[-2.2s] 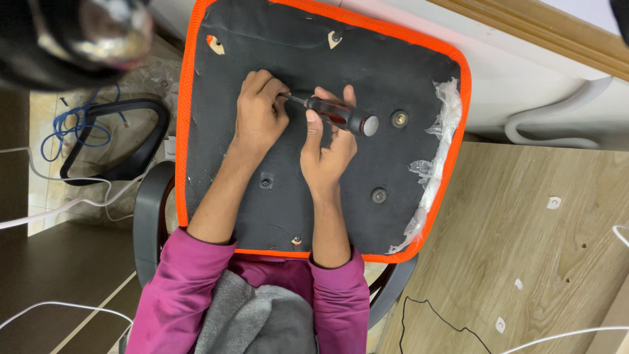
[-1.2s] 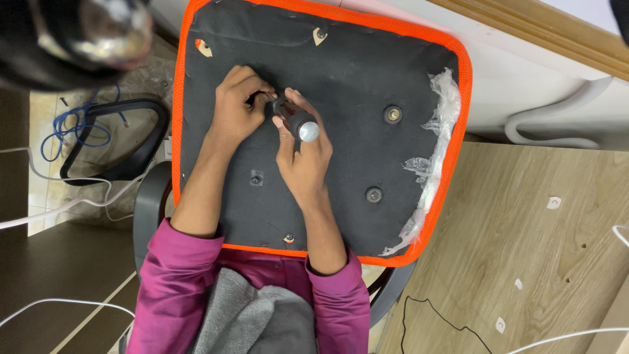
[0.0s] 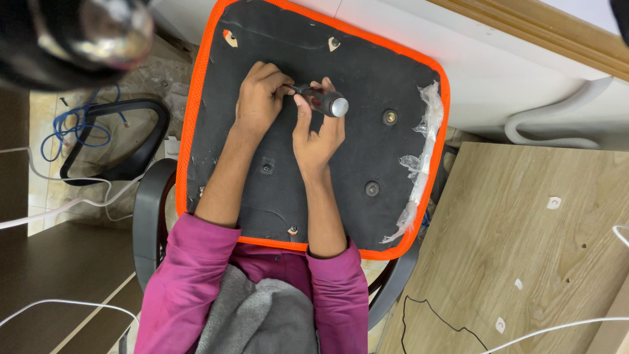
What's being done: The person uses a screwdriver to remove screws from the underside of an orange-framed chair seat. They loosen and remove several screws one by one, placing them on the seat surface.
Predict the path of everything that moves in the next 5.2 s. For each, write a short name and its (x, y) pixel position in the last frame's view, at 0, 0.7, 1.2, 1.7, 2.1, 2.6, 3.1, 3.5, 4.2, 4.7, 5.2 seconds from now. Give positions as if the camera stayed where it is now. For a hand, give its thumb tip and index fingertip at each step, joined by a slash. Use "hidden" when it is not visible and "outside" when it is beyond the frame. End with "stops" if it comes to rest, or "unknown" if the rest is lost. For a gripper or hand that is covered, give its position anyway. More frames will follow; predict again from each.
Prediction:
black and red screwdriver: (319, 100) (327, 113) (334, 110) (333, 115) (329, 114) (322, 116) (325, 113) (325, 115) (321, 117) (328, 116) (327, 114)
right hand: (299, 98)/(325, 82) (304, 109)/(332, 90) (313, 115)/(366, 96) (314, 112)/(357, 96) (309, 113)/(347, 95) (303, 116)/(335, 99) (303, 114)/(338, 89) (304, 116)/(336, 92) (301, 117)/(331, 93) (309, 116)/(354, 95) (311, 117)/(361, 100)

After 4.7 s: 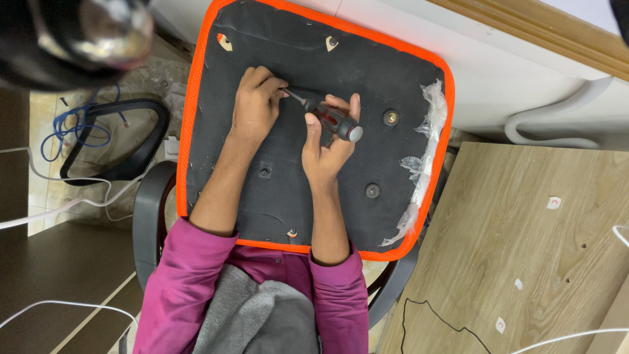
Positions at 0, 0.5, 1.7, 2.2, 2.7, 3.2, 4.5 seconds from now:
right hand: (308, 117)/(354, 96) (310, 118)/(360, 101) (320, 116)/(359, 100) (321, 114)/(354, 99) (317, 118)/(362, 105) (307, 112)/(353, 93) (304, 118)/(337, 98)

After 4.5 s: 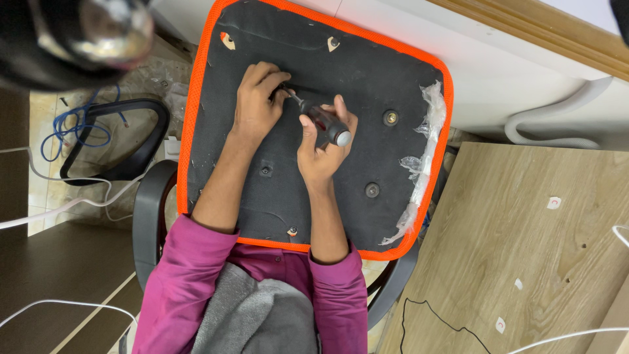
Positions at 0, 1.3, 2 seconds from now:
black and red screwdriver: (319, 118) (331, 110) (327, 110)
right hand: (304, 117)/(337, 97) (316, 113)/(356, 97) (311, 115)/(352, 98)

